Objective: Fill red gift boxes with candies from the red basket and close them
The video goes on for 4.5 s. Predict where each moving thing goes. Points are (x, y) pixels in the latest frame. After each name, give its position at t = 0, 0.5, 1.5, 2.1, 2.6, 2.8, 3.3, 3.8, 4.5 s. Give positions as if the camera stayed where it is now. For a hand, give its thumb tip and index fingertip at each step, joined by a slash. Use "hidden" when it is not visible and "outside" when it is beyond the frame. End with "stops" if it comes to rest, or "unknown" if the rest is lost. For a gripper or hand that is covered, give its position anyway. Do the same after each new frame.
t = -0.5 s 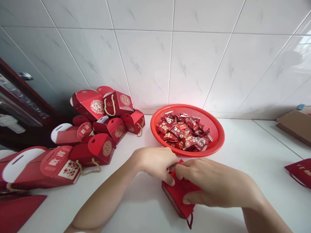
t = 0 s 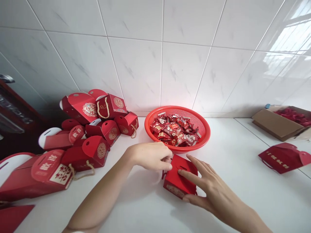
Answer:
red gift box with gold emblem and red ribbon: (181, 177) (182, 183) (259, 162) (264, 160) stops
red gift box with double-happiness label and white interior: (39, 175) (39, 175) (39, 175) (39, 175) (39, 175) (39, 175) (47, 158) (57, 137) (187, 175)
right hand: (184, 197)/(177, 175) (187, 198)/(178, 175) (249, 145)/(250, 137) (174, 197)/(168, 202) (172, 198)/(168, 205) (172, 198)/(170, 206) (172, 199)/(169, 207) (170, 197)/(169, 205) (196, 175)/(188, 169)

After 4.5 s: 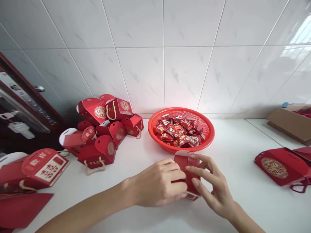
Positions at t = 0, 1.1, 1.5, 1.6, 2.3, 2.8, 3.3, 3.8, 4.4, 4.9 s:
red gift box with double-happiness label and white interior: (187, 176) (176, 175) (174, 181) (174, 183) (169, 189) (170, 181) (173, 176) (166, 173) stops
left hand: (186, 191)/(181, 190) (170, 177)/(171, 167) (167, 205)/(173, 164) (169, 208)/(172, 164) (174, 229)/(165, 165) (171, 215)/(168, 159) (178, 205)/(174, 160) (170, 137)/(170, 132) (174, 136)/(172, 131) (175, 130)/(175, 122)
right hand: (196, 176)/(187, 169) (202, 176)/(203, 181) (194, 175)/(194, 177) (191, 177)/(191, 177) (182, 187)/(183, 183) (183, 182)/(183, 175) (190, 132)/(189, 133) (181, 144)/(175, 131) (184, 124)/(182, 126) (181, 119)/(181, 120)

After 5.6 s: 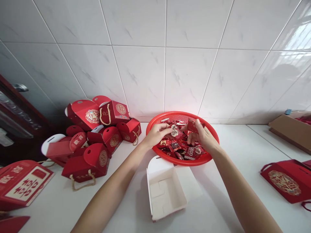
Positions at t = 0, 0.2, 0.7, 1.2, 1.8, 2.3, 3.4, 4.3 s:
handful of red wrapped candies: (192, 129) (196, 127) (188, 134) (183, 132) (188, 132) (185, 132) (186, 129) (193, 128)
left hand: (176, 129)/(175, 132) (175, 129)/(174, 132) (177, 141)/(177, 140) (180, 134)/(177, 138) (177, 143)/(178, 141) (177, 138)/(177, 134) (177, 135)/(177, 131) (173, 155)/(177, 155)
right hand: (194, 119)/(183, 129) (204, 114)/(185, 125) (181, 142)/(177, 122) (180, 136)/(179, 128) (183, 131)/(184, 130) (182, 134)/(182, 129) (186, 129)/(183, 129) (190, 128)/(190, 129)

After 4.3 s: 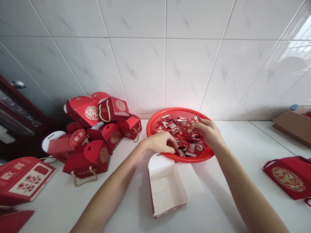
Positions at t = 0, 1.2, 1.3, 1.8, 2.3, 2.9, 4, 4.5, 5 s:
handful of red wrapped candies: (194, 124) (185, 127) (184, 126) (195, 122) (194, 124) (184, 128) (190, 123) (188, 123) (185, 129)
left hand: (174, 151)/(178, 152) (181, 134)/(181, 135) (180, 132)/(180, 135) (179, 131)/(179, 134) (176, 126)/(176, 130) (179, 128)/(177, 132) (164, 133)/(164, 131) (164, 135)/(168, 127) (179, 129)/(179, 124)
right hand: (191, 124)/(192, 125) (187, 126)/(184, 126) (186, 126)/(184, 126) (193, 119)/(193, 122) (189, 122)/(195, 126) (182, 129)/(182, 133) (187, 120)/(189, 126) (186, 121)/(187, 125) (181, 128)/(183, 132)

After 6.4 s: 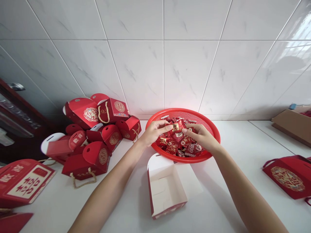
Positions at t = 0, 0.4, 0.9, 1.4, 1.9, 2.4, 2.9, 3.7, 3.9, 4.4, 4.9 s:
handful of red wrapped candies: (181, 128) (180, 128) (181, 127) (181, 126) (180, 127) (180, 127) (188, 118) stops
left hand: (176, 127)/(174, 129) (176, 127)/(175, 130) (178, 129)/(176, 133) (177, 128)/(176, 131) (178, 129)/(177, 131) (178, 129)/(178, 131) (164, 118)/(163, 119) (168, 134)/(168, 128) (169, 130)/(170, 122) (170, 129)/(172, 123) (175, 142)/(174, 137)
right hand: (181, 129)/(181, 135) (180, 129)/(181, 135) (182, 128)/(180, 133) (182, 130)/(178, 130) (182, 128)/(179, 132) (182, 127)/(181, 132) (190, 119)/(188, 122) stops

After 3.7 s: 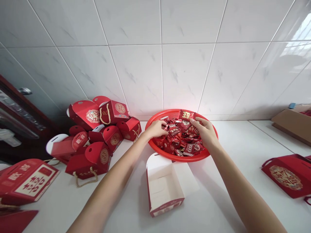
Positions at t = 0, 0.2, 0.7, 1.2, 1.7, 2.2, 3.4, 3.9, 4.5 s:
left hand: (167, 134)/(167, 128) (168, 130)/(169, 123) (169, 130)/(171, 123) (174, 142)/(173, 137) (173, 132)/(170, 126) (172, 127)/(166, 122) (166, 133)/(167, 131) (166, 129)/(166, 124) (170, 123)/(166, 119)

